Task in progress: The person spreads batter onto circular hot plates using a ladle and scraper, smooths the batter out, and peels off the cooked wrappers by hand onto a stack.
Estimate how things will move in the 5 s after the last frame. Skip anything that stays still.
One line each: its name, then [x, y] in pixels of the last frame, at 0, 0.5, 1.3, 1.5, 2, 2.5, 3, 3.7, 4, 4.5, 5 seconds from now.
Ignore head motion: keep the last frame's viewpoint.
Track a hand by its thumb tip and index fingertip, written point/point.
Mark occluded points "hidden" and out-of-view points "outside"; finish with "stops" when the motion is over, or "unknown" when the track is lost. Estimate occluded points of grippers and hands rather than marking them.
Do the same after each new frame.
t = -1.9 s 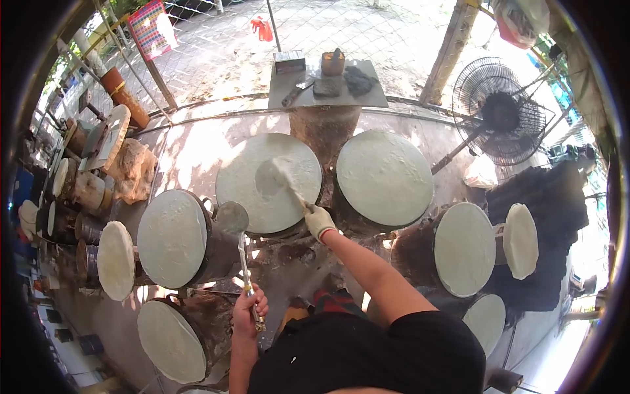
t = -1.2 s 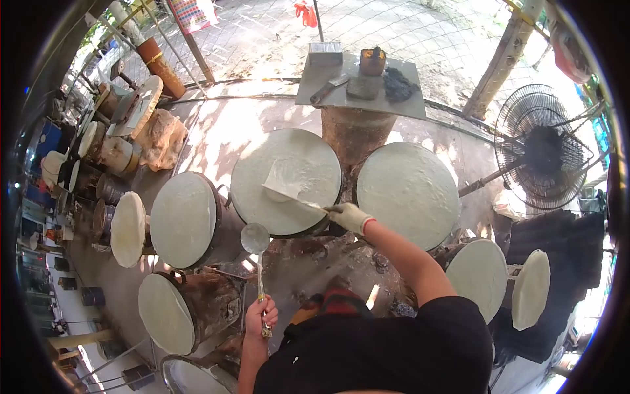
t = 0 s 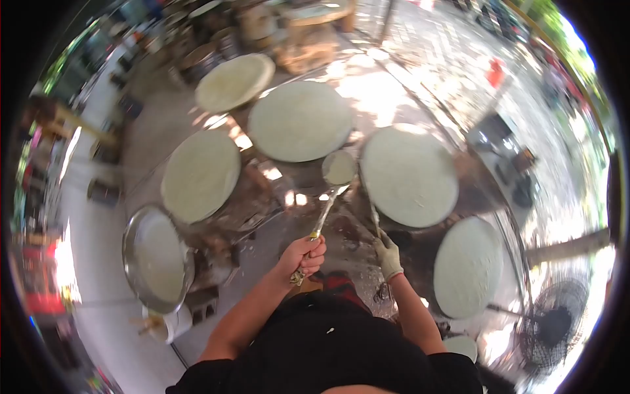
metal ladle: [327, 205] [153, 217] [138, 219] [153, 195] [182, 160] [157, 189] [141, 205] [139, 198] [131, 220] [148, 272] [129, 261]
long wooden scraper: [376, 225] [230, 148] [227, 129] [306, 104] [342, 112] [282, 62] [211, 26] [217, 94] [184, 122] [149, 238] [145, 256]
thin round wrapper: [201, 175] [201, 175] [208, 164] [270, 121] [300, 120] [270, 97] [239, 81] [233, 82] stops
left hand: [318, 241]/[322, 242] [161, 238]/[160, 240] [142, 233]/[142, 236] [155, 211]/[156, 212] [179, 182]/[183, 179] [157, 207]/[160, 205] [146, 219]/[148, 219] [143, 210]/[146, 208] [137, 231]/[140, 227] [158, 284]/[160, 286] [136, 269]/[136, 276]
right hand: [376, 239]/[377, 229] [225, 154]/[233, 162] [222, 142]/[224, 143] [294, 115]/[295, 116] [332, 114]/[340, 120] [269, 64]/[273, 67] [216, 39]/[222, 37] [223, 91]/[224, 92] [185, 126]/[184, 120] [153, 235]/[155, 233] [144, 255]/[147, 259]

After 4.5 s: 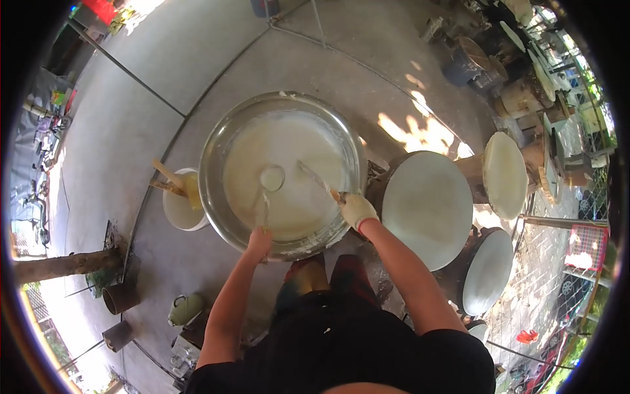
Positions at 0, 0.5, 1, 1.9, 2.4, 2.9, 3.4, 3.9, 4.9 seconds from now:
metal ladle: [268, 199] [275, 186] [319, 150] [528, 324] [507, 282] [521, 263] [516, 256] [507, 251] [493, 270]
long wooden scraper: [330, 190] [309, 215] [401, 209] [480, 338] [491, 314] [489, 308] [509, 293] [510, 301] [500, 310]
left hand: [269, 234]/[268, 235] [280, 215]/[270, 223] [310, 233]/[300, 232] [508, 334]/[509, 331] [491, 278]/[495, 274] [509, 259]/[511, 254] [504, 241]/[512, 242] [489, 247]/[497, 244] [474, 296]/[475, 287]
right hand: [342, 203]/[344, 200] [310, 214]/[306, 219] [411, 223]/[396, 206] [477, 342]/[479, 336] [488, 317]/[487, 316] [487, 309]/[485, 306] [505, 302]/[503, 298] [505, 305]/[502, 302] [501, 317]/[497, 319]

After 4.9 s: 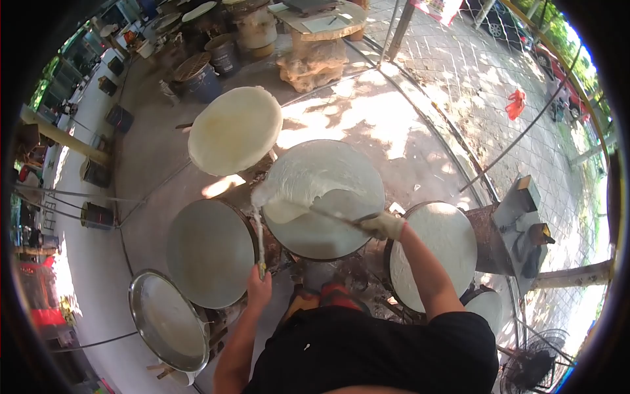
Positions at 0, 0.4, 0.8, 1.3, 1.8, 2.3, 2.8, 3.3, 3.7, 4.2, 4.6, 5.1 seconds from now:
metal ladle: [259, 229] [277, 260] [285, 271] [254, 275] [160, 283] [165, 302] [233, 323] [278, 317] [265, 306] [275, 299] [290, 304] [305, 265]
long wooden scraper: [346, 221] [333, 225] [365, 231] [331, 274] [257, 269] [300, 290] [338, 285] [365, 275] [353, 261] [356, 241] [356, 234] [346, 260]
left hand: [267, 273]/[260, 265] [277, 312]/[270, 301] [284, 319]/[276, 307] [242, 317]/[239, 306] [173, 324]/[177, 318] [179, 342]/[180, 335] [243, 363]/[245, 354] [278, 361]/[282, 351] [259, 348]/[263, 339] [266, 333]/[272, 329] [282, 332]/[288, 332] [314, 296]/[310, 295]
right hand: [361, 221]/[363, 227] [354, 228]/[353, 231] [376, 236]/[371, 236] [327, 302]/[326, 294] [252, 282]/[257, 277] [294, 295]/[297, 291] [345, 306]/[347, 300] [370, 296]/[371, 291] [358, 282]/[359, 271] [357, 258]/[359, 250] [368, 250]/[366, 244] [348, 285]/[346, 278]

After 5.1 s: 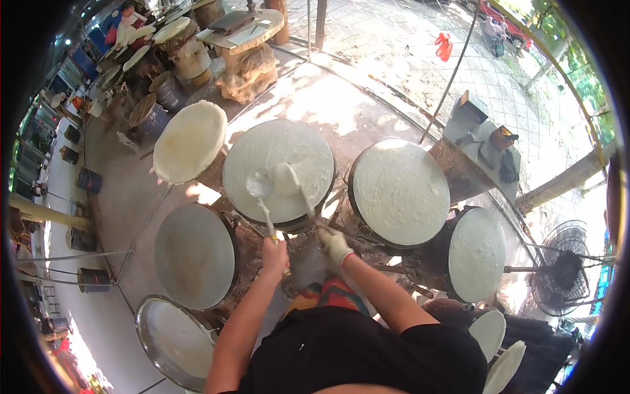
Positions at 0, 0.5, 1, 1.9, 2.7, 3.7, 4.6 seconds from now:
metal ladle: [266, 212] [254, 221] [173, 243] [151, 258] [149, 287] [154, 320] [194, 324]
long wooden scraper: [310, 209] [297, 220] [248, 236] [183, 258] [177, 254] [175, 245] [193, 271]
left hand: [284, 240]/[280, 242] [259, 255]/[263, 253] [200, 282]/[198, 277] [160, 289]/[151, 276] [154, 326]/[149, 312] [178, 336]/[178, 334] [224, 358]/[218, 354]
right hand: [320, 231]/[317, 228] [312, 231]/[311, 223] [258, 248]/[255, 239] [187, 266]/[190, 261] [185, 265]/[187, 259] [171, 245]/[174, 247] [200, 269]/[203, 269]

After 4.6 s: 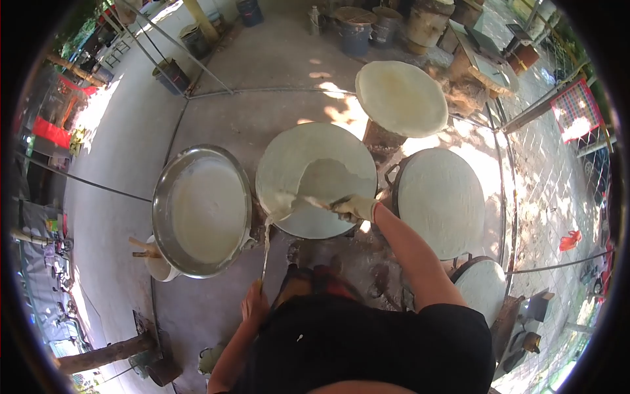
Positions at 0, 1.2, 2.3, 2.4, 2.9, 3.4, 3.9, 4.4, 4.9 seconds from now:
metal ladle: [267, 239] [155, 266] [267, 291] [271, 284] [261, 264] [244, 259] [242, 253] [269, 256] [275, 259]
long wooden scraper: [325, 205] [268, 266] [360, 239] [341, 271] [362, 221] [352, 240] [347, 239] [341, 212] [349, 218]
left hand: [262, 293]/[260, 284] [165, 305]/[167, 299] [266, 336]/[272, 325] [269, 332]/[274, 320] [254, 317]/[262, 305] [233, 304]/[241, 295] [230, 296]/[239, 289] [261, 298]/[266, 291] [274, 290]/[275, 295]
right hand: [335, 211]/[335, 213] [261, 268]/[265, 266] [360, 255]/[361, 254] [348, 281]/[348, 277] [361, 238]/[364, 227] [348, 268]/[354, 261] [336, 243]/[340, 237] [347, 226]/[348, 220] [352, 229]/[351, 222]

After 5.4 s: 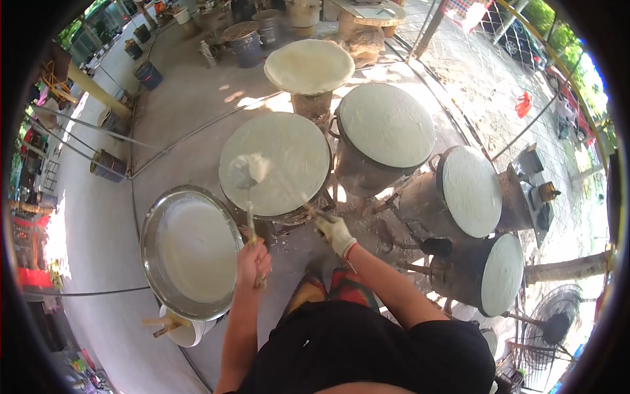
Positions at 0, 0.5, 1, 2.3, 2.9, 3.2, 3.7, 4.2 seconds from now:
metal ladle: [249, 207] [287, 268] [441, 341] [457, 379] [452, 378] [458, 372] [464, 375] [459, 374]
long wooden scraper: [310, 209] [368, 260] [451, 393] outside outside hidden outside outside
thin round wrapper: [494, 353] [494, 353] outside outside outside outside outside outside
left hand: [261, 241]/[263, 244] [288, 296]/[285, 303] [423, 353]/[422, 353] [451, 378]/[448, 379] [444, 379]/[442, 379] [448, 375]/[447, 375] [454, 381]/[452, 381] [445, 384]/[444, 384]
right hand: [315, 217]/[312, 211] [370, 281]/[372, 270] [450, 392]/[445, 392] outside outside outside outside outside

